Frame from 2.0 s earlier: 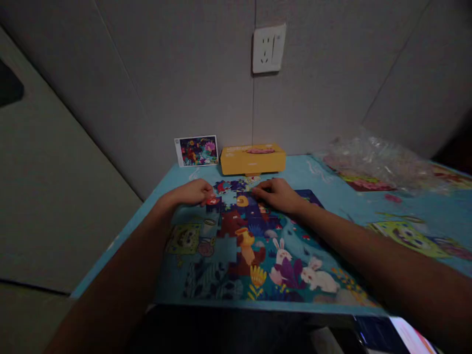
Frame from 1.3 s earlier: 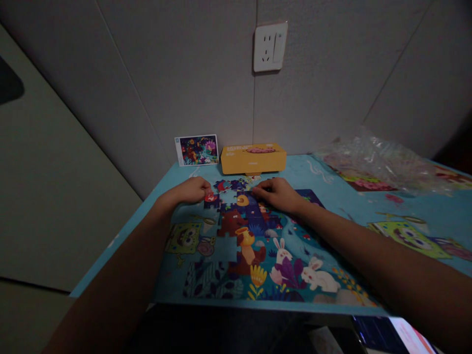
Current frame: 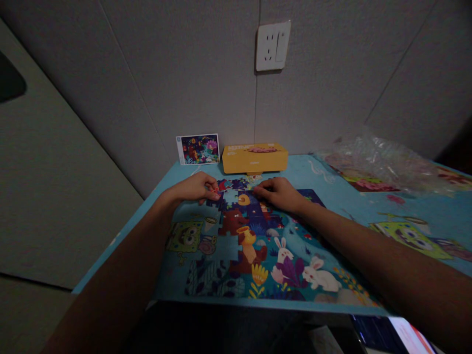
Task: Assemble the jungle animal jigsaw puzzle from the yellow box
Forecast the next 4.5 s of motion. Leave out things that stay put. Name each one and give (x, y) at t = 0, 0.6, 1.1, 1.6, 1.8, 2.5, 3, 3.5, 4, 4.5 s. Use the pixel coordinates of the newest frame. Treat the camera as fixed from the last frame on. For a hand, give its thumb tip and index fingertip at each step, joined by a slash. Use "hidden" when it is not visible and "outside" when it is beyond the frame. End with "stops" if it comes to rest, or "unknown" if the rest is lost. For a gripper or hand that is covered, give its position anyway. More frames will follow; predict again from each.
dark puzzle piece with red flower: (215, 197) (214, 198) (214, 198) (213, 199) (214, 199) (212, 198) (212, 198) (212, 198) (214, 209) (209, 219)
left hand: (221, 200)/(214, 198) (220, 198)/(215, 199) (218, 196)/(214, 198) (218, 196)/(213, 199) (217, 197)/(213, 199) (216, 195)/(210, 196) (215, 196)/(210, 197) (214, 195)/(209, 198) (217, 201)/(210, 206) (216, 219)/(206, 220)

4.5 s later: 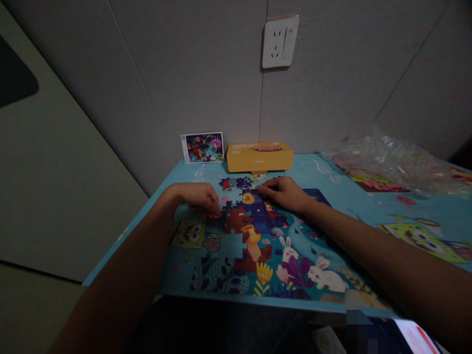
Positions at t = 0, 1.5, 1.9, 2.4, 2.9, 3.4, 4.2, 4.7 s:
left hand: (220, 217)/(211, 217) (218, 219)/(207, 210) (234, 196)/(223, 207) (226, 220)/(213, 220) (219, 220)/(205, 215) (221, 225)/(209, 221) (228, 217)/(210, 211) (223, 175)/(218, 179)

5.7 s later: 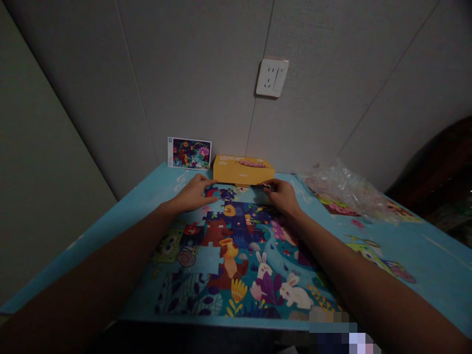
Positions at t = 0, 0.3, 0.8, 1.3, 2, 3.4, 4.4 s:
dark purple edge puzzle piece: (228, 195) (240, 197) (232, 206) (205, 210) (195, 216) stops
left hand: (217, 198)/(218, 181) (233, 208)/(242, 182) (230, 203)/(236, 197) (207, 206)/(204, 204) (198, 216)/(190, 214) (204, 222)/(187, 214) (212, 198)/(214, 186)
right hand: (262, 190)/(261, 187) (245, 192)/(253, 202) (237, 203)/(241, 211) (241, 199)/(243, 209) stops

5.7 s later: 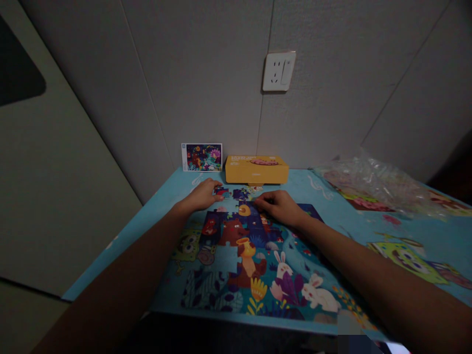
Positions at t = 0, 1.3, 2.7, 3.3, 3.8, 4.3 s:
red and teal puzzle piece: (221, 192) (219, 191) (242, 208) (204, 257) stops
left hand: (222, 198)/(222, 187) (220, 198)/(220, 184) (243, 202)/(242, 198) (205, 251)/(209, 244) (202, 253)/(209, 239) (203, 255)/(201, 236)
right hand: (255, 202)/(259, 212) (255, 202)/(259, 212) (248, 208)/(257, 217) (249, 207)/(253, 216) stops

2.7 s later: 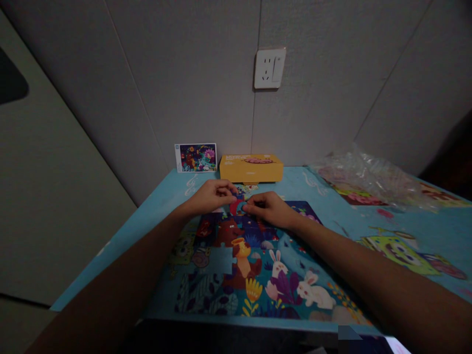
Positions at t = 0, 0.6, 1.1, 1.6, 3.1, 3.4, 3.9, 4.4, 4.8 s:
red and teal puzzle piece: (237, 207) (199, 260) stops
left hand: (237, 201)/(237, 197) (200, 253)/(204, 245) (196, 255)/(203, 241) (198, 257)/(196, 238) (205, 299)/(206, 272) (215, 204)/(214, 207) (218, 195)/(214, 189) (220, 197)/(209, 191) (225, 190)/(219, 187)
right hand: (242, 208)/(252, 216) (243, 206)/(248, 215) (243, 205)/(252, 214) (245, 204)/(253, 214) (247, 204)/(253, 215) (248, 202)/(253, 212) (249, 201)/(253, 207) (246, 201)/(251, 205) (238, 199)/(239, 198)

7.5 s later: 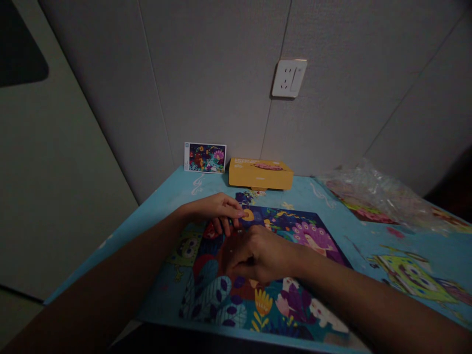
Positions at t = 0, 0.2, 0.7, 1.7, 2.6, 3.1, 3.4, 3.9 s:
navy patterned puzzle piece: (243, 199) (243, 199) (243, 199) (241, 198) (237, 194) (229, 195) (231, 198) (233, 201)
purple and blue puzzle piece: hidden hidden hidden (243, 194) (245, 198) (256, 195) (253, 199) (252, 202)
left hand: (246, 218)/(247, 220) (243, 209)/(242, 212) (238, 208)/(243, 200) (235, 203)/(239, 188) (234, 192)/(232, 184) (230, 192)/(231, 188) (232, 194)/(233, 190) (235, 194)/(235, 190)
right hand: (233, 273)/(226, 284) (240, 261)/(233, 267) (255, 204)/(253, 198) (251, 209)/(248, 186) (250, 202)/(242, 194) (264, 190)/(260, 183) (259, 192)/(259, 185) (256, 195)/(255, 190)

